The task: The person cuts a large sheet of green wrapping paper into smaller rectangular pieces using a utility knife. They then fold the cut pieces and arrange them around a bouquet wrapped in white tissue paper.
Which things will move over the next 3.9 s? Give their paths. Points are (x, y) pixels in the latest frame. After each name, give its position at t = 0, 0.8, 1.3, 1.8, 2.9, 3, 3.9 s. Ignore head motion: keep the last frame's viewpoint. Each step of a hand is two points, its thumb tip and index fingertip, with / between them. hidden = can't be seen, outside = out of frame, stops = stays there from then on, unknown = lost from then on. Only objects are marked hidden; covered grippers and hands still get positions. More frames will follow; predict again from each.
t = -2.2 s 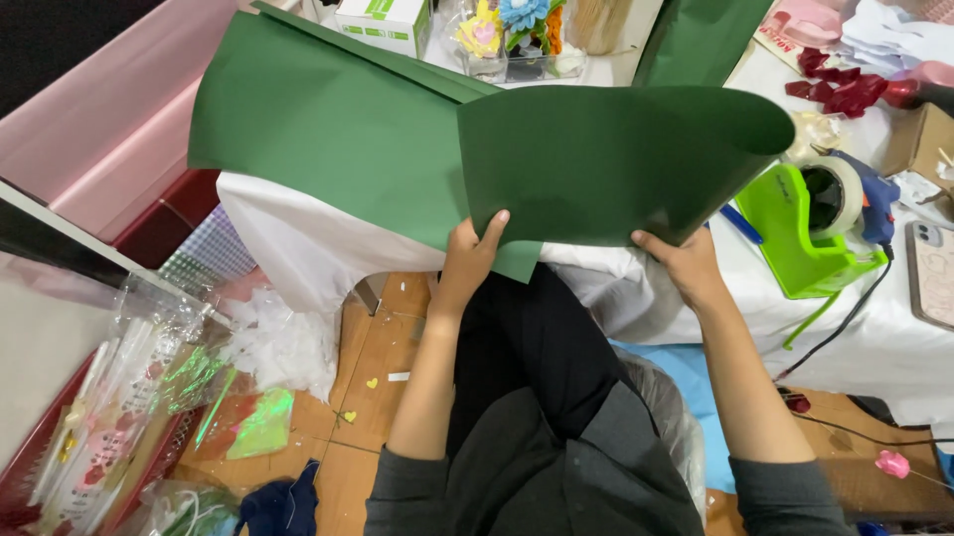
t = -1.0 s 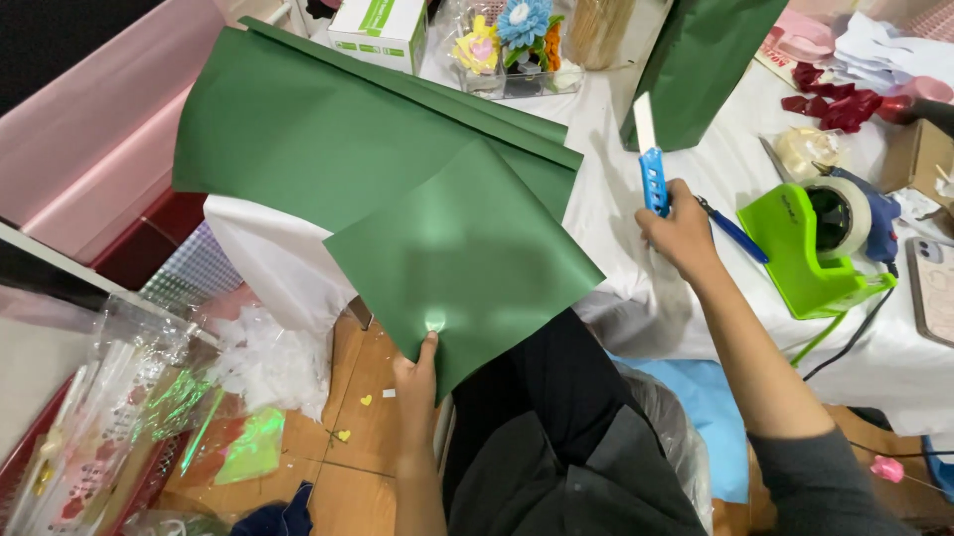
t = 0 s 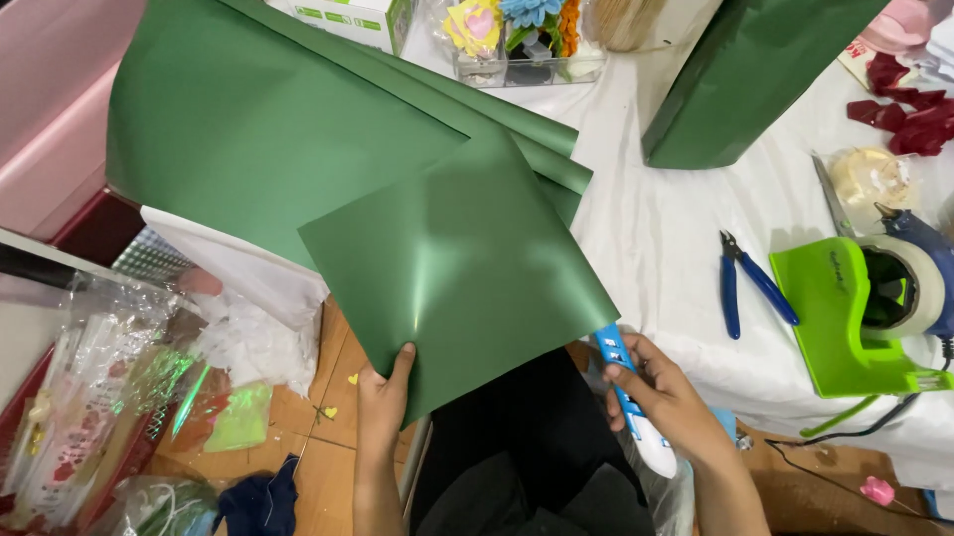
blue and white utility knife: (620, 366) (632, 365) (635, 367) (654, 376) (651, 350) (653, 350) (647, 344)
green wrapping paper sheet: (459, 271) (453, 275) (451, 276) (456, 279) (489, 287) (485, 284) (491, 295)
left hand: (408, 346)/(412, 370) (396, 347)/(401, 372) (392, 350)/(398, 353) (392, 349)/(395, 372) (410, 346)/(391, 381) (410, 347)/(387, 382) (418, 351)/(398, 383)
right hand: (607, 368)/(605, 366) (622, 372)/(626, 337) (627, 383)/(628, 351) (652, 395)/(651, 364) (640, 365)/(647, 342) stops

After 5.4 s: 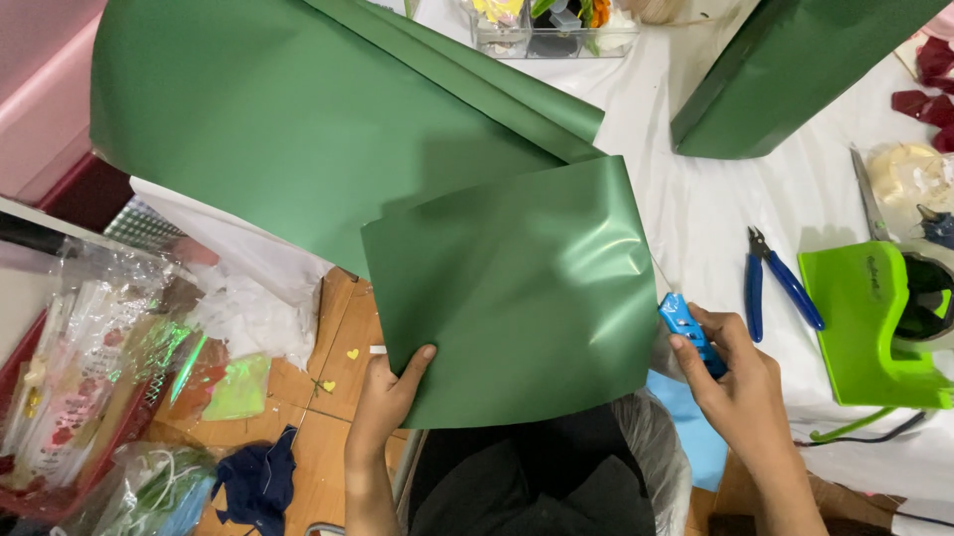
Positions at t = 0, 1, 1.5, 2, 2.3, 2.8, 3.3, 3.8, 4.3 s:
blue and white utility knife: (686, 328) (701, 311) (712, 305) (721, 296) (722, 291) (712, 278) (698, 258) stops
green wrapping paper sheet: (510, 295) (538, 302) (550, 314) (562, 329) (557, 319) (475, 282) (409, 267) (438, 286) (494, 287)
left hand: (428, 349)/(402, 378) (448, 347)/(442, 321) (450, 346)/(441, 322) (456, 352)/(402, 376) (461, 353)/(406, 378) (408, 343)/(411, 354) (357, 350)/(358, 333) (380, 356)/(356, 395) (450, 340)/(459, 315)
right hand: (677, 345)/(692, 322) (686, 322)/(702, 303) (707, 317)/(719, 292) (712, 309)/(728, 283) (713, 303)/(728, 287) (712, 295)/(721, 263) (679, 298)/(673, 289) (584, 342)/(570, 341) (580, 371)/(593, 320)

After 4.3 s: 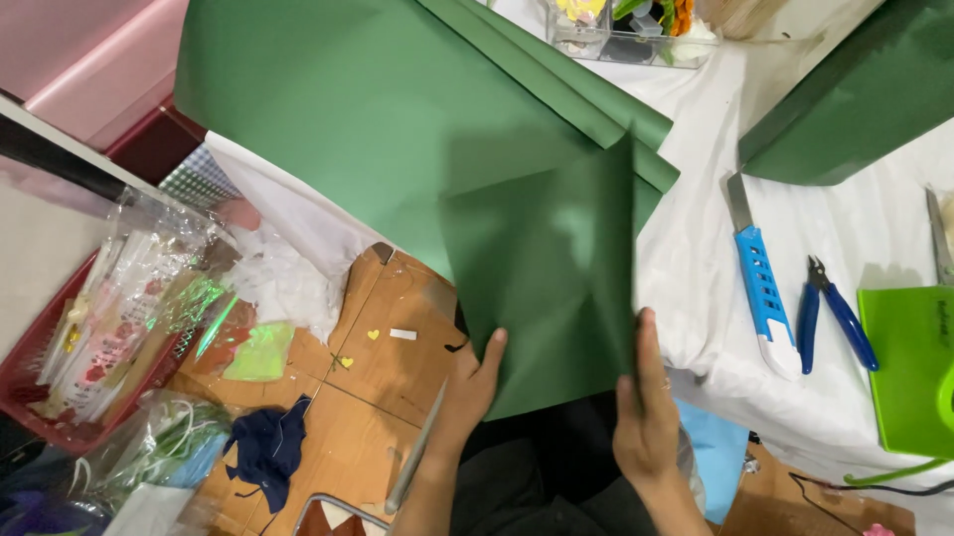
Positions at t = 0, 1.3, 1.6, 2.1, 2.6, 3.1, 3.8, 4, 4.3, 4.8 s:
blue and white utility knife: (762, 280) (762, 280) (762, 280) (762, 280) (762, 280) (762, 280) (752, 266) (707, 356) (612, 406) (614, 373)
green wrapping paper sheet: (549, 283) (565, 328) (647, 307) (858, 271) (796, 253) (770, 222) (483, 239) (462, 228) (456, 227) (468, 237)
left hand: (499, 330)/(506, 307) (551, 367)/(520, 399) (598, 356)/(577, 357) (678, 263)/(684, 259) (655, 268)/(660, 255) (645, 273)/(648, 291) (469, 284)/(486, 290) (455, 281)/(472, 276) (454, 283)/(476, 292) (453, 295)/(450, 337)
right hand: (626, 377)/(648, 328) (613, 369)/(614, 306) (656, 358)/(657, 311) (729, 280)/(767, 246) (689, 287)/(717, 261) (686, 296)/(717, 260) (737, 284)/(760, 249) (676, 370)/(674, 355) (591, 413)/(589, 404) (593, 376)/(596, 372)

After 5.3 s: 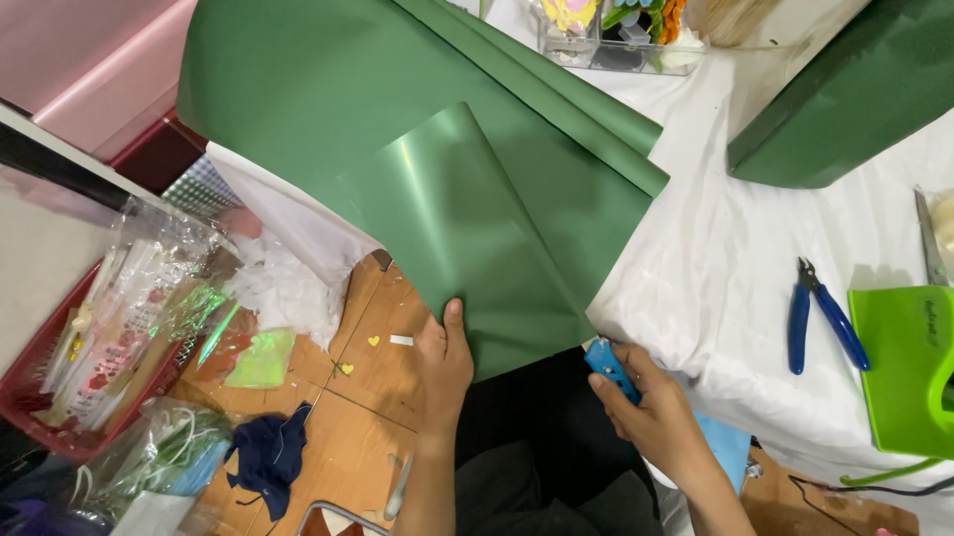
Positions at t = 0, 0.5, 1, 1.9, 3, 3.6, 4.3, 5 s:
blue and white utility knife: (611, 369) (634, 385) (635, 385) (643, 375) (666, 352) (773, 308) (742, 258) (740, 269)
green wrapping paper sheet: (467, 246) (473, 246) (506, 254) (535, 269) (567, 287) (574, 341) (308, 273) (338, 268)
left hand: (452, 305)/(467, 310) (455, 305)/(457, 334) (480, 307)/(492, 294) (501, 320)/(498, 349) (524, 332)/(488, 361) (514, 360)/(475, 383) (318, 336)/(322, 380) (343, 325)/(361, 320)
right hand: (594, 377)/(602, 381) (616, 394)/(623, 393) (618, 394)/(623, 391) (624, 381)/(632, 389) (649, 356)/(654, 364) (754, 300)/(761, 313) (689, 226)/(701, 181) (812, 135)/(880, 97)

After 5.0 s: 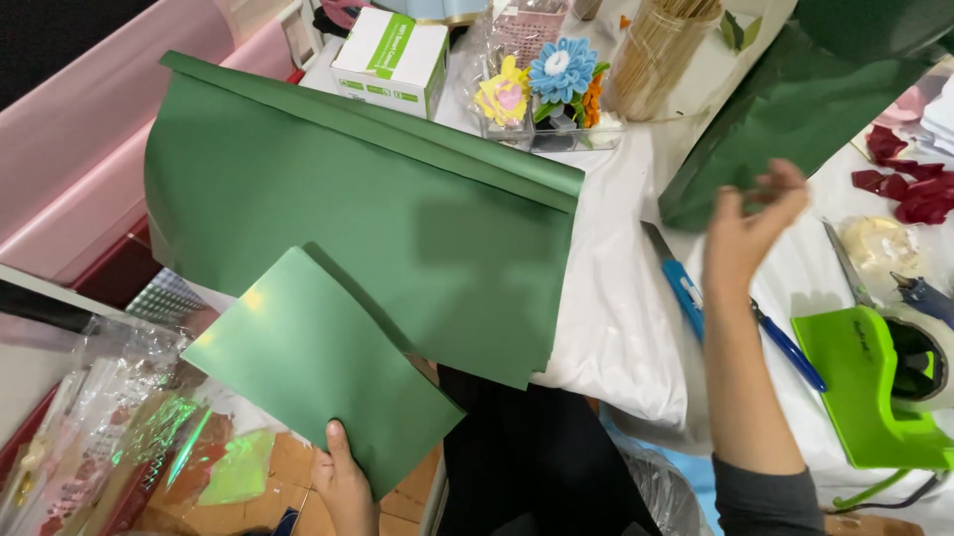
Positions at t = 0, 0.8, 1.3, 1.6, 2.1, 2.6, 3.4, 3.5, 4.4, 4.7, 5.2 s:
green paper bouquet wrap: (805, 97) (799, 86) (635, 301) (609, 326) (611, 358) (622, 356) stops
green wrapping paper sheet: (320, 369) (298, 385) (297, 375) (284, 395) (439, 423) (532, 457) (604, 506) (606, 502) outside outside outside
left hand: (331, 428)/(348, 419) (306, 451)/(327, 439) (313, 448)/(321, 419) (301, 477)/(328, 472) (416, 498)/(445, 513) (492, 510)/outside outside outside outside outside (420, 534)/(455, 498)
right hand: (728, 198)/(772, 166) (777, 181)/(812, 143) (658, 435)/(643, 388) (628, 446)/(627, 405) (632, 512)/(643, 447) (659, 478)/(663, 434) outside/(698, 515) outside/(702, 514) (705, 527)/(709, 521) (863, 493)/(895, 480) outside

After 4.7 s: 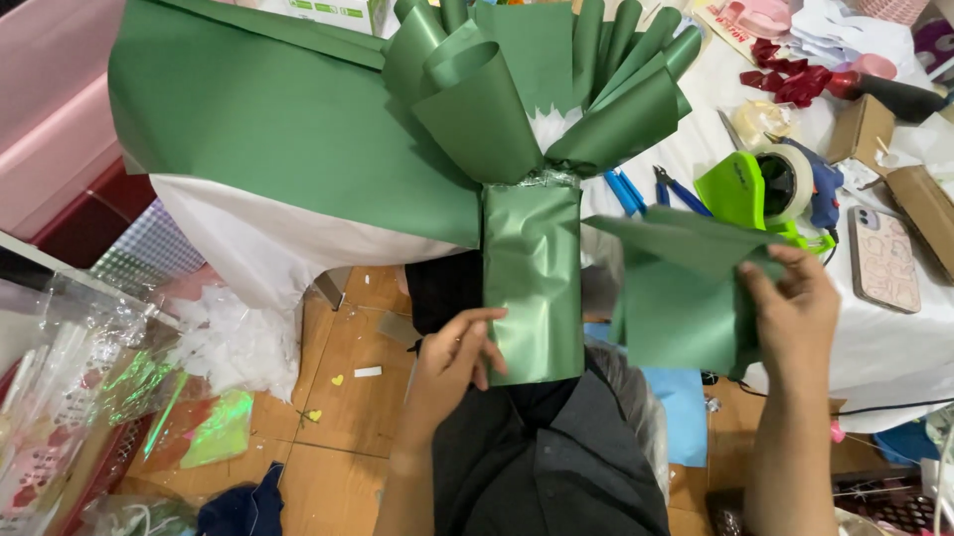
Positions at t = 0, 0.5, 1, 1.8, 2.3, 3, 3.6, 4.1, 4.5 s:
green wrapping paper sheet: (693, 290) (925, 25) (706, 122) (738, 17) stops
small green paper rectangle: hidden hidden hidden (740, 208) (689, 207) (688, 228) (690, 230) (714, 246) (672, 356)
left hand: (482, 326)/(507, 316) (391, 314)/(419, 297) (399, 304)/(420, 288) (659, 239)/(657, 198) (664, 205)/(614, 223) (654, 250)/(664, 247) (653, 250)/(662, 243) (646, 265)/(651, 251) (644, 190)/(642, 201)
right hand: (742, 267)/(764, 252) outside/(951, 18) (719, 106)/(741, 96) (831, 218)/(823, 207) (724, 268)/(724, 259) (719, 254)/(722, 246) (716, 255)/(724, 248) (724, 270)/(720, 261) (653, 324)/(654, 329)

